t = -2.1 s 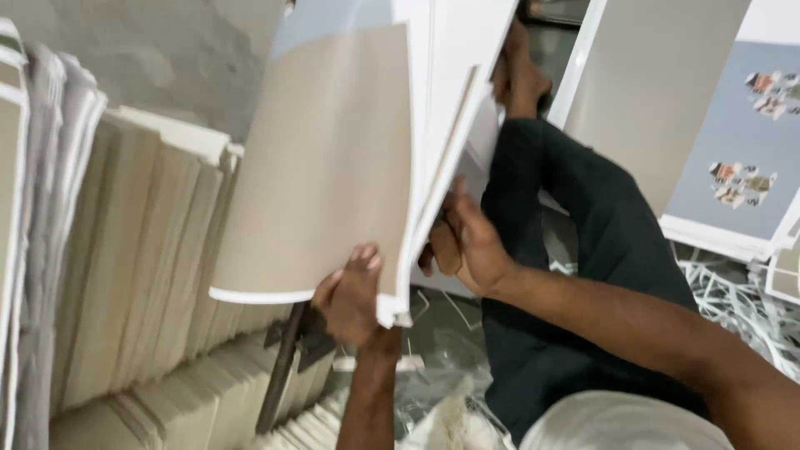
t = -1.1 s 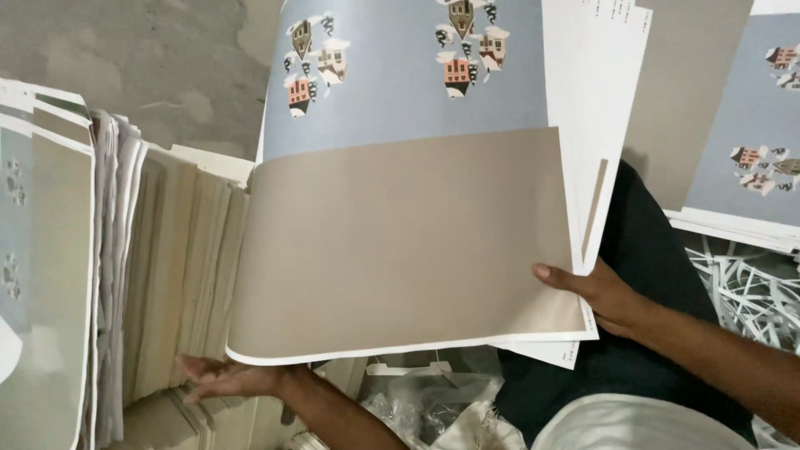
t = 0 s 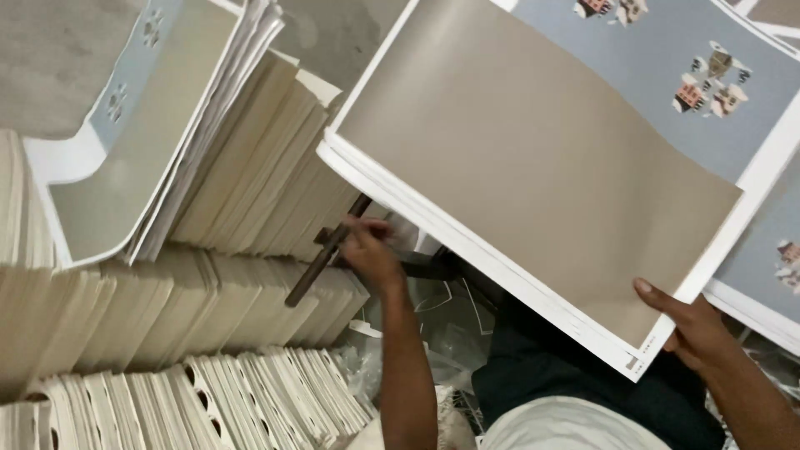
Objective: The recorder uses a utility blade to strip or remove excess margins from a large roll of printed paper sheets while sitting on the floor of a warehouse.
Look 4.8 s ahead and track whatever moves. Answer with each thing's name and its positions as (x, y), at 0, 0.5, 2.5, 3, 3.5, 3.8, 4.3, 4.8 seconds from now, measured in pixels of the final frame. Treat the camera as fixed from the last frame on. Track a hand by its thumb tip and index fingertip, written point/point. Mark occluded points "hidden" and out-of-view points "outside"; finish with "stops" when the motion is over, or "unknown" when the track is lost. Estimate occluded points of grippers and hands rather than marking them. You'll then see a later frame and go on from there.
bunch of printed paper sheets: (581, 125) (578, 154) hidden (478, 33) outside outside outside outside
utility blade: hidden hidden hidden hidden hidden (695, 290) (733, 299) (736, 295)
left hand: (352, 214)/(383, 219) (442, 196)/(448, 198) unknown
right hand: (637, 283)/(638, 278) (669, 293)/(689, 284) unknown

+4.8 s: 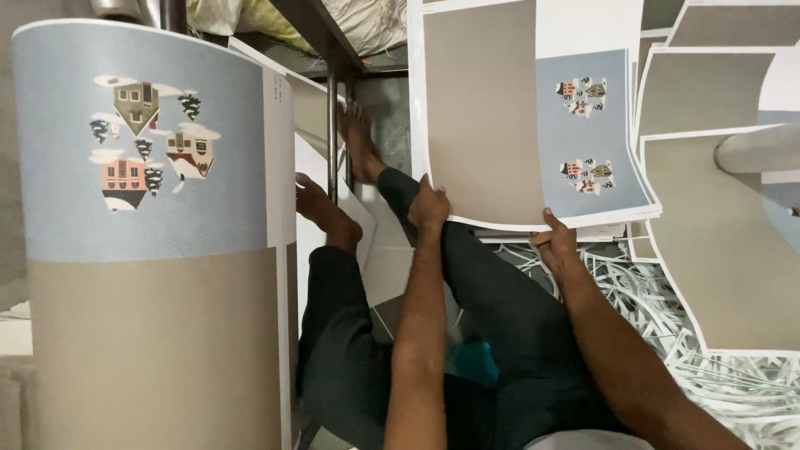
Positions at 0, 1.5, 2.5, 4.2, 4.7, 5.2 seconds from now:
bunch of printed paper sheets: (531, 81) (518, 130) stops
large roll of printed paper: (156, 256) (156, 256) (156, 256) (200, 351) (168, 266) (160, 257)
utility blade: (540, 238) hidden (502, 221) (126, 400) (231, 344) (274, 281)
left hand: (443, 189)/(426, 176) (412, 195)/(407, 185) (501, 365)/(483, 322) outside outside outside
right hand: (545, 211)/(547, 210) (534, 221)/(538, 231) (489, 245)/(489, 235) (132, 410)/(117, 402) (227, 348)/(187, 335) (275, 312)/(250, 266)

